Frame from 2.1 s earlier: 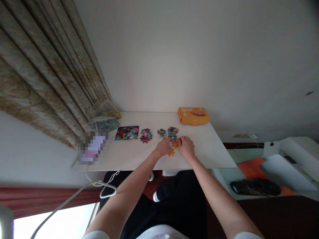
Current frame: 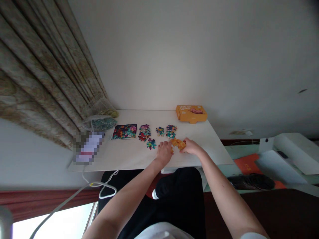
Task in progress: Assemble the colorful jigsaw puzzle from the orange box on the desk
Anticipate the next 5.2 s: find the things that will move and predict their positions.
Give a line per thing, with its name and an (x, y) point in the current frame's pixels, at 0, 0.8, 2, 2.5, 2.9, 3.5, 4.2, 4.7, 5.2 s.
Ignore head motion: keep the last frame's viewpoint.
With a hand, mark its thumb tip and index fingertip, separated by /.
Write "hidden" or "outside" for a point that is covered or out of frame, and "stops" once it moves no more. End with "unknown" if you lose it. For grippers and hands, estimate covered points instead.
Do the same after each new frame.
red puzzle piece: (169, 149) (162, 143) stops
dark blue and pink puzzle piece: (181, 145) (184, 145) (183, 137) (183, 137) (183, 137) (183, 137) (182, 137) (187, 138) (187, 138)
pile of colorful puzzle pieces: (145, 132) (145, 132) (145, 132) (145, 132) (145, 132) (145, 132) (144, 131) (146, 129) (151, 126)
pile of blue-green puzzle pieces: (171, 131) (171, 131) (171, 131) (171, 131) (171, 131) (171, 131) (171, 131) (170, 130) (164, 128)
left hand: (171, 153)/(171, 145) (163, 148)/(168, 148) (170, 150)/(173, 147) (175, 149)/(176, 145) (176, 147)/(176, 143) (174, 146)/(178, 146) (149, 137)/(148, 132) (153, 134)/(150, 127) (155, 130)/(155, 124)
right hand: (181, 152)/(182, 145) (181, 149)/(182, 146) (179, 139)/(182, 135) (182, 137)/(182, 135) (181, 137)/(182, 135) (182, 137)/(183, 135) (179, 139)/(180, 135) (167, 132)/(170, 126) (163, 129)/(163, 124)

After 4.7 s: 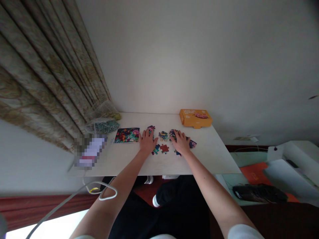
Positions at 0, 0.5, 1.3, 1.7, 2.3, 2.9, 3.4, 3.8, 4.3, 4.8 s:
green and blue puzzle piece: (156, 149) (156, 149) (156, 149) (156, 149) (156, 149) (156, 149) (156, 149) (156, 149) (155, 147) (159, 137)
blue and purple puzzle piece: (178, 152) (178, 152) (178, 152) (178, 152) (178, 152) (178, 152) (178, 152) (174, 147) (180, 138) (180, 138)
red puzzle piece with teal corner: hidden hidden hidden hidden hidden hidden (146, 143) (146, 143) (149, 141) (151, 136)
pile of colorful puzzle pieces: (150, 133) (154, 130) (154, 128) (153, 124) (153, 124) (153, 124) (155, 119) stops
pile of blue-green puzzle pieces: (174, 135) (168, 133) (170, 132) (166, 130) (164, 121) stops
left hand: (156, 138)/(153, 130) (158, 134)/(158, 128) (154, 140)/(154, 134) (154, 144)/(154, 140) (154, 144)/(155, 139) (154, 140)/(154, 135) (154, 127)/(155, 124) (142, 140)/(144, 135) (148, 144)/(149, 140) (152, 139)/(151, 137)
right hand: (171, 137)/(174, 131) (166, 134)/(167, 128) (173, 145)/(175, 137) (163, 137)/(165, 129) (165, 126)/(166, 122) (170, 150)/(170, 142) (171, 147)/(171, 141) (174, 144)/(175, 138) (157, 156)/(154, 149) (163, 139)/(161, 135)

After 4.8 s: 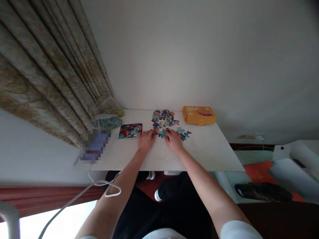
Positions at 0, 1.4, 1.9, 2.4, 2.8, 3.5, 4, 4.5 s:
red puzzle piece: hidden (171, 138) (168, 140) (164, 142) (161, 145) (157, 148) stops
red puzzle piece with teal corner: (154, 133) (154, 146) stops
left hand: (154, 136)/(154, 133) (153, 150)/(156, 146) (153, 150)/(156, 147) (152, 135)/(154, 129) (158, 130)/(160, 126) (154, 130)/(154, 128) (153, 129)/(153, 124) (164, 134)/(161, 134)
right hand: (165, 135)/(163, 131) (170, 141)/(169, 135) (167, 143)/(167, 137) (163, 145)/(162, 142) (158, 150)/(157, 145) (156, 153)/(153, 147) (160, 146)/(160, 143) (167, 139)/(167, 138)

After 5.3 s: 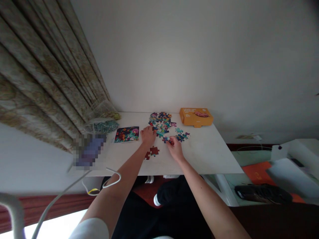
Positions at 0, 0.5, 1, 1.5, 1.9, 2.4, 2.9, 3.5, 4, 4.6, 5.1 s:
dark blue puzzle piece: (166, 140) (166, 140) (166, 140) (162, 141) (160, 143) stops
orange and blue puzzle piece: hidden (152, 127) (148, 130) (156, 149) stops
teal puzzle piece: hidden hidden hidden hidden hidden (167, 126) (169, 142) (168, 149) stops
left hand: (155, 131)/(153, 128) (154, 132)/(152, 126) (151, 132)/(151, 128) (155, 149)/(157, 147) (158, 153)/(159, 145) stops
right hand: (166, 140)/(168, 140) (167, 141)/(168, 137) (167, 140)/(169, 136) (164, 142)/(165, 139) (166, 136)/(166, 132) (166, 127)/(166, 125) (169, 144)/(169, 142) (169, 132)/(169, 131) (168, 117)/(170, 115) (168, 120)/(169, 117) (166, 122)/(167, 118)

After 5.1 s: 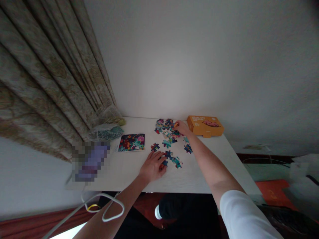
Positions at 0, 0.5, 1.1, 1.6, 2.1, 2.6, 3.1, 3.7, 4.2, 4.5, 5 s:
orange-backed puzzle piece: (176, 125) (178, 147) (175, 158) stops
navy and red puzzle piece: hidden hidden hidden hidden hidden hidden hidden hidden (172, 124) (173, 124) (170, 130)
left hand: (165, 166)/(167, 159) (165, 165)/(168, 156) (161, 138)/(163, 135) (172, 125)/(172, 121) (168, 125)/(166, 119) (170, 126)/(173, 123) (163, 125)/(164, 121) (169, 124)/(168, 120) (173, 127)/(173, 122) (176, 128)/(174, 124) (172, 129)/(173, 126)
right hand: (173, 129)/(174, 125) (176, 146)/(175, 144) (173, 156)/(171, 155) (170, 157)/(170, 153) (169, 157)/(171, 154) (169, 157)/(171, 155) (169, 157)/(171, 154) (170, 156)/(171, 154) (169, 157)/(171, 154) (169, 157)/(171, 153) (174, 153)/(175, 148)

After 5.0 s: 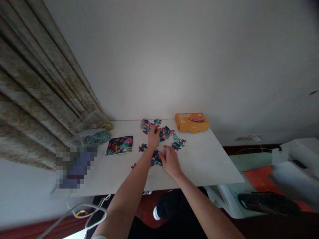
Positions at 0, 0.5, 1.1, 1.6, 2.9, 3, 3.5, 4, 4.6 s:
navy and red puzzle piece: (157, 130) (159, 153) hidden hidden (158, 155) (157, 155) (138, 156) (138, 157) hidden
left hand: (158, 129)/(160, 126) (160, 156)/(163, 151) (147, 165)/(147, 157) (147, 161)/(148, 153) (156, 156)/(159, 151) (153, 155)/(156, 151) (133, 155)/(134, 150) (133, 156)/(137, 154) (145, 164)/(148, 157)
right hand: (160, 152)/(162, 147) (162, 155)/(161, 152) (163, 154)/(163, 151) (164, 152)/(165, 149) (163, 155)/(165, 153) (166, 153)/(167, 151) (165, 151)/(165, 151) (151, 151)/(150, 149) (156, 160)/(155, 154)

